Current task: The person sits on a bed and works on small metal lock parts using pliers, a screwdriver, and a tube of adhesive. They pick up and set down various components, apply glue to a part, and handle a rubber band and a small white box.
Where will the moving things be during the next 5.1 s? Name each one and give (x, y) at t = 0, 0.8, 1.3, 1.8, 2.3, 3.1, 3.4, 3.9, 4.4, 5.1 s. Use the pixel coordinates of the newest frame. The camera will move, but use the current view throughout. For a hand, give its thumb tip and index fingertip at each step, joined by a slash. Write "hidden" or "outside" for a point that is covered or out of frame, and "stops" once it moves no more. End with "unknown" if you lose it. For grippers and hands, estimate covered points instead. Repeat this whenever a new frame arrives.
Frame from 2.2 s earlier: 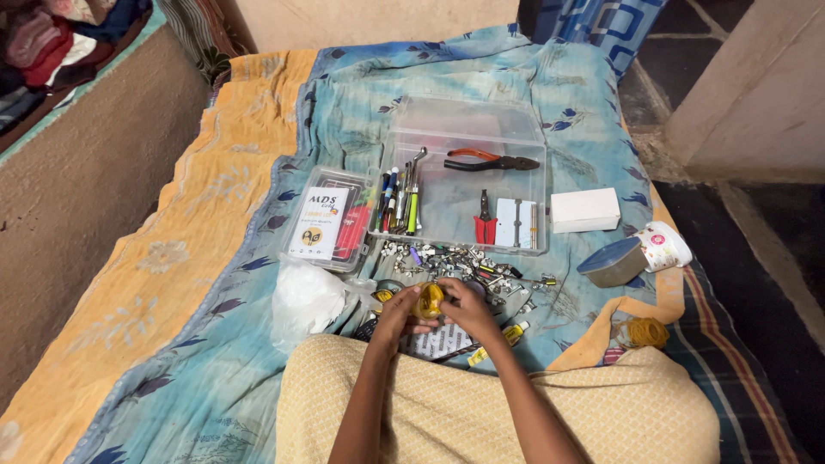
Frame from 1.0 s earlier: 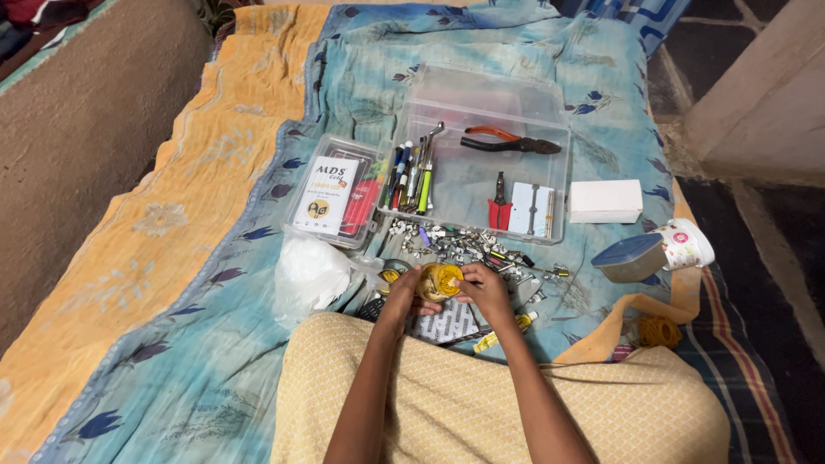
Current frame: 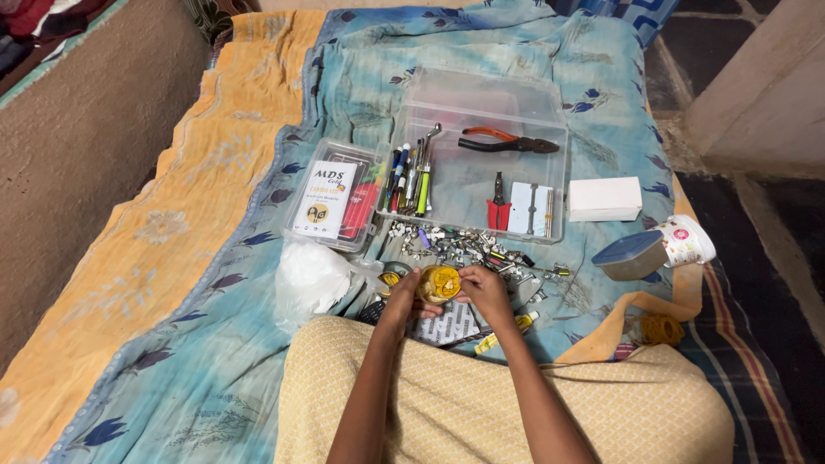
round yellow-brown tin lid: (445, 281) (452, 283) (446, 286) (447, 288) (436, 285) (429, 283) (428, 287) (428, 289) hidden hidden
yellow rubber band: hidden hidden hidden hidden (455, 270) (459, 269) (459, 270) (462, 271) (462, 278) (460, 288)
left hand: (415, 269)/(429, 274) (415, 272)/(435, 288) (415, 275)/(413, 278) (453, 310)/(446, 261) (449, 300)/(437, 253) (443, 302)/(425, 257) (440, 307)/(424, 261) (441, 304)/(428, 262) (466, 277)/(460, 266) (449, 284)/(449, 283)
right hand: (461, 280)/(458, 274) (471, 279)/(468, 276) (470, 281)/(466, 279) (468, 277)/(465, 274) (477, 266)/(474, 267) (475, 266)/(472, 263) (475, 267)/(472, 263) (472, 267)/(471, 265) (473, 271)/(469, 273) (472, 281)/(470, 286)

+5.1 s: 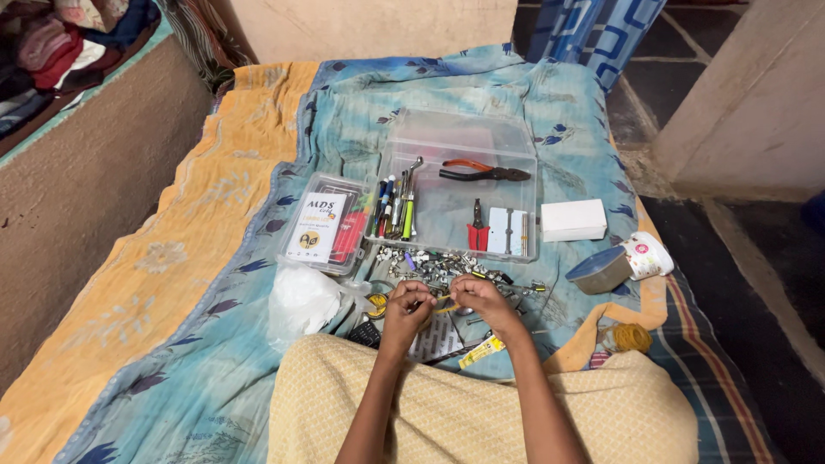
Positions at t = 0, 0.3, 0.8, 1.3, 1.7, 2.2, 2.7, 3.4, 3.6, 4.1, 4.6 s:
yellow rubber band: (443, 304) (446, 302) (502, 293) (620, 302) (776, 373) outside outside outside outside (765, 455) (754, 453)
left hand: (433, 301)/(433, 300) (434, 298)/(435, 301) (487, 297)/(489, 295) (612, 297)/(611, 300) (763, 370)/(765, 375) outside outside outside outside (733, 418)/(728, 389) (706, 417)/(714, 398)
right hand: (454, 297)/(453, 302) (461, 299)/(459, 303) (520, 283)/(514, 285) (636, 300)/(634, 300) (794, 374)/(791, 372) outside outside outside outside (776, 457)/(774, 462) outside

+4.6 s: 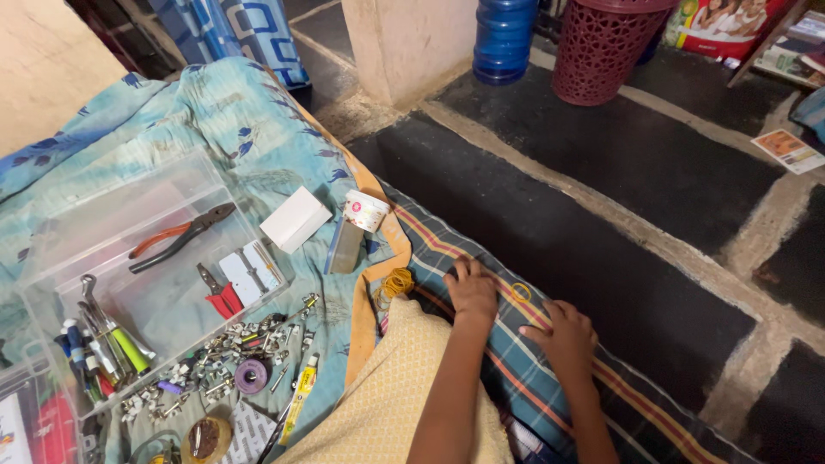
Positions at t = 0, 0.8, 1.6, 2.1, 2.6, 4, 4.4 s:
yellow rubber band: (521, 291) (521, 291) (521, 291) hidden hidden outside outside
left hand: (486, 292)/(484, 273) (487, 284)/(484, 282) (518, 267)/(482, 262) (393, 346)/(390, 334) outside outside outside
right hand: (520, 331)/(546, 305) (545, 308)/(546, 305) (537, 301)/(555, 289) (506, 289)/(507, 282) outside outside outside

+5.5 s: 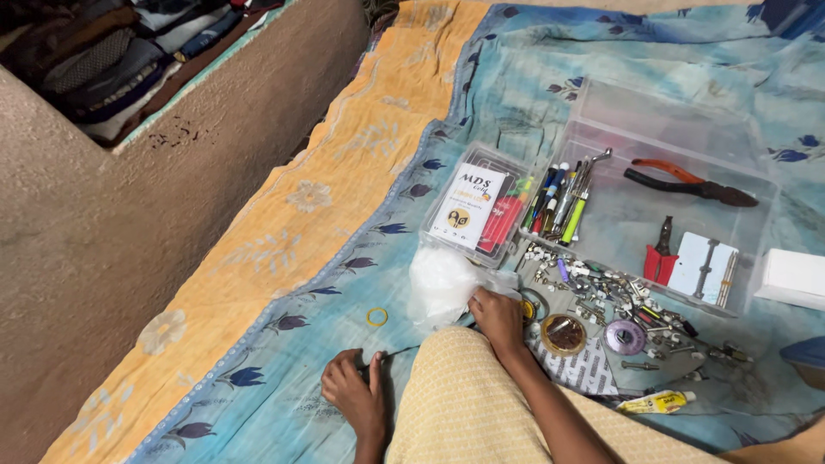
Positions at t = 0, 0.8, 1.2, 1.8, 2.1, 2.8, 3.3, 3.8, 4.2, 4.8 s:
yellow rubber band: (376, 316) (376, 316) (382, 317) (395, 328) (624, 381) (740, 420) (786, 423) (804, 411) (810, 412) (816, 420)
small white paper piece: (500, 282) (497, 295) (529, 311) (579, 333) (612, 350) (770, 407) (743, 398) (757, 401) (764, 398) (776, 409)
left hand: (377, 356)/(356, 353) (369, 348)/(362, 346) (389, 329)/(381, 318) (406, 315)/(408, 316) (587, 362)/(586, 361) (684, 387)/(681, 384) (731, 389)/(724, 388) (737, 368)/(731, 371) (739, 379)/(733, 378) (756, 393)/(746, 384)
right hand: (468, 299)/(476, 300) (510, 277)/(505, 284) (548, 278)/(547, 280) (627, 315)/(613, 313) (660, 333)/(653, 336) (759, 416)/(756, 421) (798, 393)/(777, 388) (791, 406)/(789, 377) (794, 402)/(794, 374) (786, 404)/(790, 377)

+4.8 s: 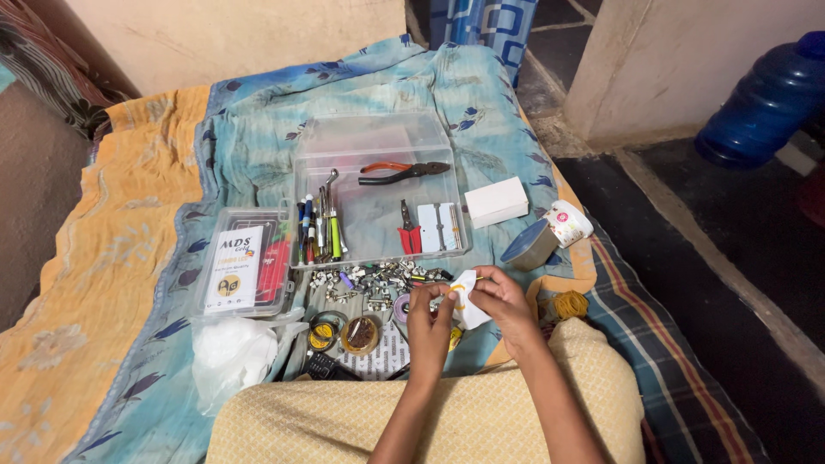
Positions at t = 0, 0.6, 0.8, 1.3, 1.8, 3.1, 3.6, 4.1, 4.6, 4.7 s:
yellow rubber band: (458, 296) (453, 307) (455, 309) (454, 314) (456, 329) (454, 336) (439, 316) (454, 331) (453, 339) (450, 340)
small white paper piece: (468, 300) (456, 311) (455, 312) (461, 315) (459, 326) (463, 336) stops
left hand: (451, 297)/(448, 294) (441, 294)/(438, 293) (440, 295)/(435, 294) (443, 303)/(442, 294) (447, 314)/(441, 309) (449, 322)/(447, 314) (428, 314)/(426, 307) (441, 323)/(442, 311) (451, 327)/(446, 318) (447, 325)/(442, 316)
right hand: (469, 294)/(469, 274) (460, 303)/(455, 279) (459, 306)/(458, 282) (464, 309)/(458, 281) (461, 312)/(454, 284) (459, 320)/(449, 294) (462, 317)/(456, 294) (462, 319)/(455, 295) stops

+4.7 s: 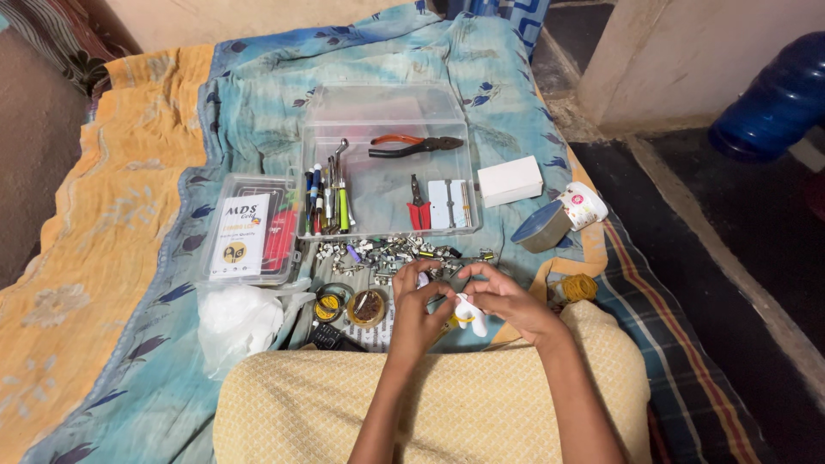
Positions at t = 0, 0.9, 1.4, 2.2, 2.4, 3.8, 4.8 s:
yellow rubber band: (459, 317) (447, 291) (442, 277) (435, 292) (433, 296) (440, 292) (446, 290)
small white paper piece: (469, 313) (445, 301) (438, 283) (426, 296) (428, 299) (444, 292) (440, 293)
left hand: (456, 303)/(452, 293) (439, 300)/(440, 297) (435, 284)/(435, 268) (430, 285)/(438, 290) (423, 285)/(420, 280) (424, 280)/(439, 286) (421, 284)/(431, 288)
right hand: (470, 298)/(461, 278) (462, 291)/(454, 281) (452, 285)/(450, 280) (437, 294)/(439, 300) (436, 297)/(436, 294) (446, 293)/(457, 283) (456, 284)/(454, 270)

